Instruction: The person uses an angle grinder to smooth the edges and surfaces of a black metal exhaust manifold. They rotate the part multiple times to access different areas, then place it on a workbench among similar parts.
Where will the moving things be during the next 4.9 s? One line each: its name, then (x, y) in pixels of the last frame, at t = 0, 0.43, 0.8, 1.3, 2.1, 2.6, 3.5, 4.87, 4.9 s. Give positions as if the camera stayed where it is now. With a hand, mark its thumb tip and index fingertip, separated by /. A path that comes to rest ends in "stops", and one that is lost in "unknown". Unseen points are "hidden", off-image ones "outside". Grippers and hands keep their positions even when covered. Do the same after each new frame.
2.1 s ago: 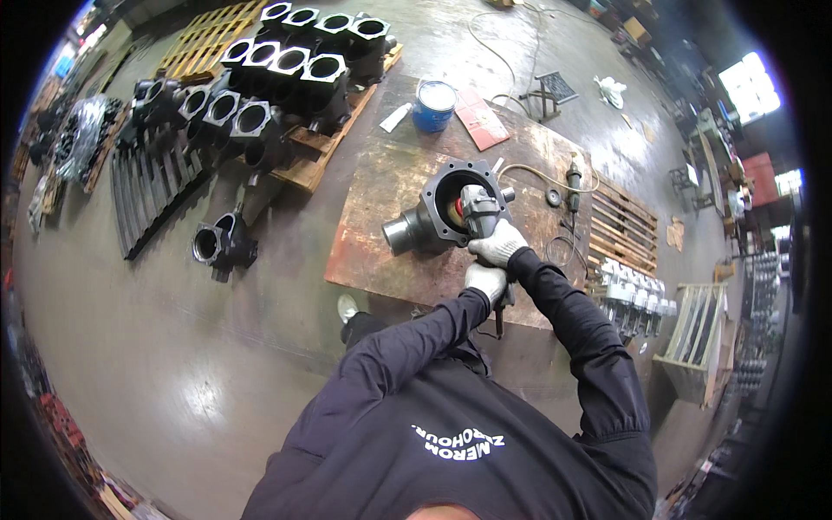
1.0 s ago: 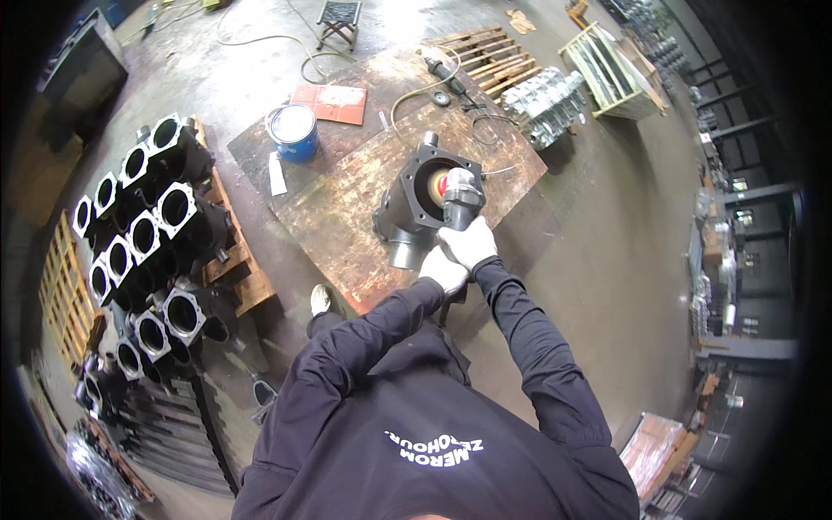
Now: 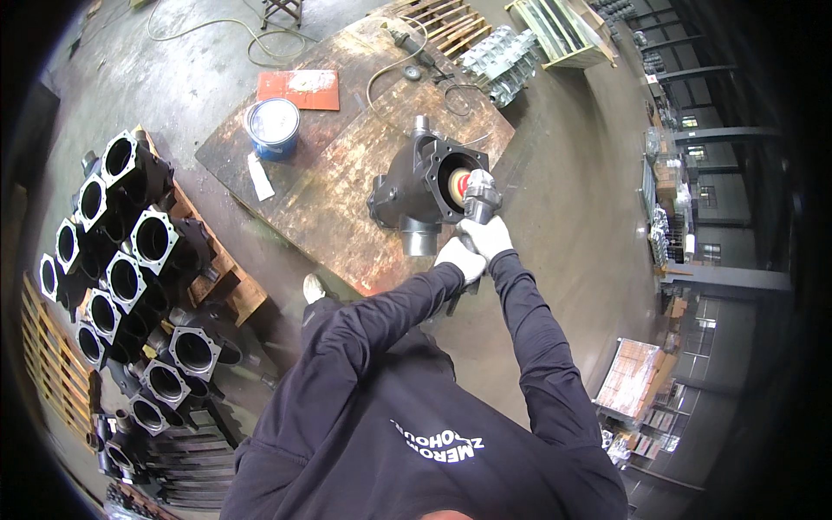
angle grinder with red wire brush: (480, 205) (472, 204) (470, 200) (469, 198) (476, 203) (488, 211) (473, 204) (469, 190) (473, 191)
left hand: (484, 257)/(473, 251) (470, 252)/(460, 247) (472, 246)/(459, 245) (472, 244)/(462, 240) (481, 253)/(469, 248) (487, 264)/(475, 257) (478, 251)/(466, 252) (483, 243)/(476, 239) (485, 243)/(480, 242)

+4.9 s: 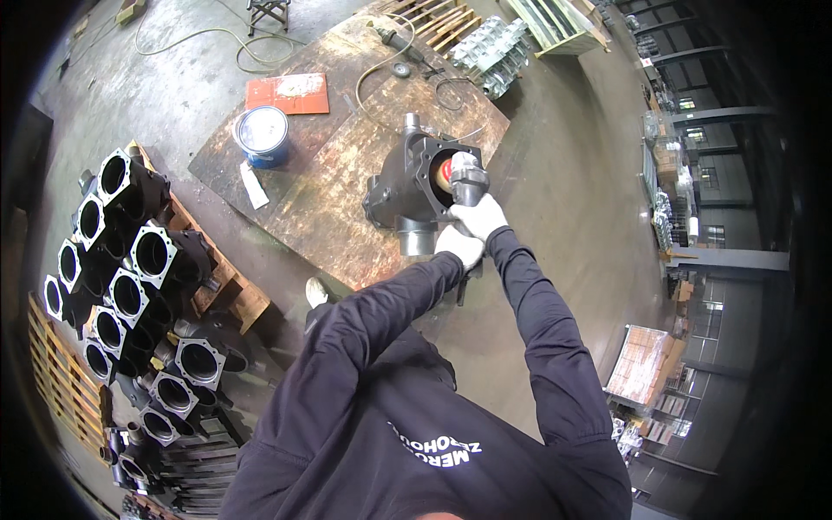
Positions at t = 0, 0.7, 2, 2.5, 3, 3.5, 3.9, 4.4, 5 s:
angle grinder with red wire brush: (467, 187) (513, 216) (541, 250) (521, 204) (514, 171) (515, 169) (517, 185) (520, 190) (516, 174)
black flanged metal manifold: (413, 185) (413, 185) (413, 185) (423, 199) (435, 195) (431, 196) (433, 186) (430, 182) (436, 212)
left hand: (482, 240)/(477, 238) (510, 280)/(483, 262) (419, 243)/(401, 242) (408, 239)/(398, 233) (424, 223)/(406, 230) (434, 210)/(410, 219) (472, 226)/(445, 203) (455, 227)/(450, 219) (498, 221)/(479, 221)
right hand: (453, 213)/(471, 206) (497, 223)/(499, 226) (542, 239)/(539, 241) (519, 193)/(517, 195) (507, 161)/(505, 167) (509, 160)/(507, 162) (509, 177)/(509, 179) (514, 183)/(512, 184) (512, 164)/(511, 168)

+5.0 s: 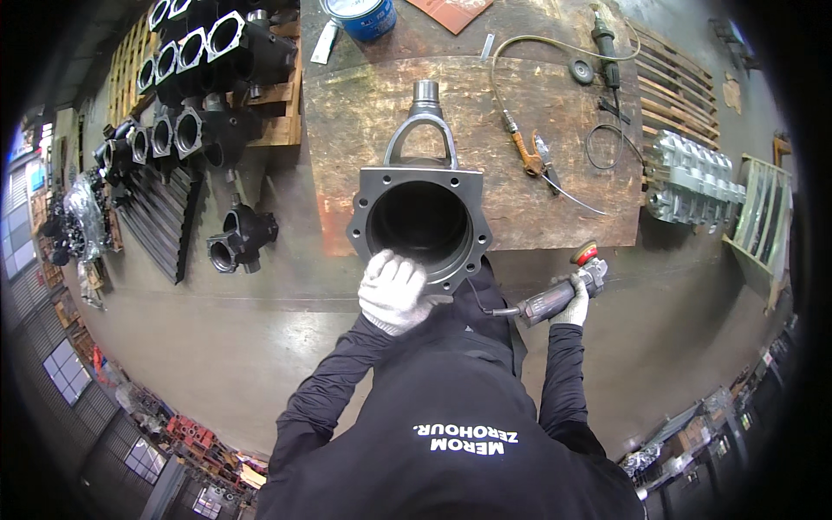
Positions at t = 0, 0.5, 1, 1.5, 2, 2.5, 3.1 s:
angle grinder with red wire brush: (567, 290) (563, 287) (599, 251) (605, 204) (585, 183) (567, 184) (569, 184)
black flanged metal manifold: (419, 214) (419, 173) (445, 128) (430, 110) (452, 99) (466, 90) (473, 78)
left hand: (445, 298)/(420, 270) (440, 249)/(419, 225) (432, 74)/(406, 68) (416, 42)/(392, 34) (402, 46)/(383, 40) (391, 57)/(370, 50) (384, 58)/(358, 46)
right hand: (573, 276)/(568, 278) (564, 278)/(565, 278) (583, 252)/(606, 254) (598, 223)/(621, 212) (583, 196)/(599, 178) (572, 192)/(581, 176) (593, 73)/(614, 72)

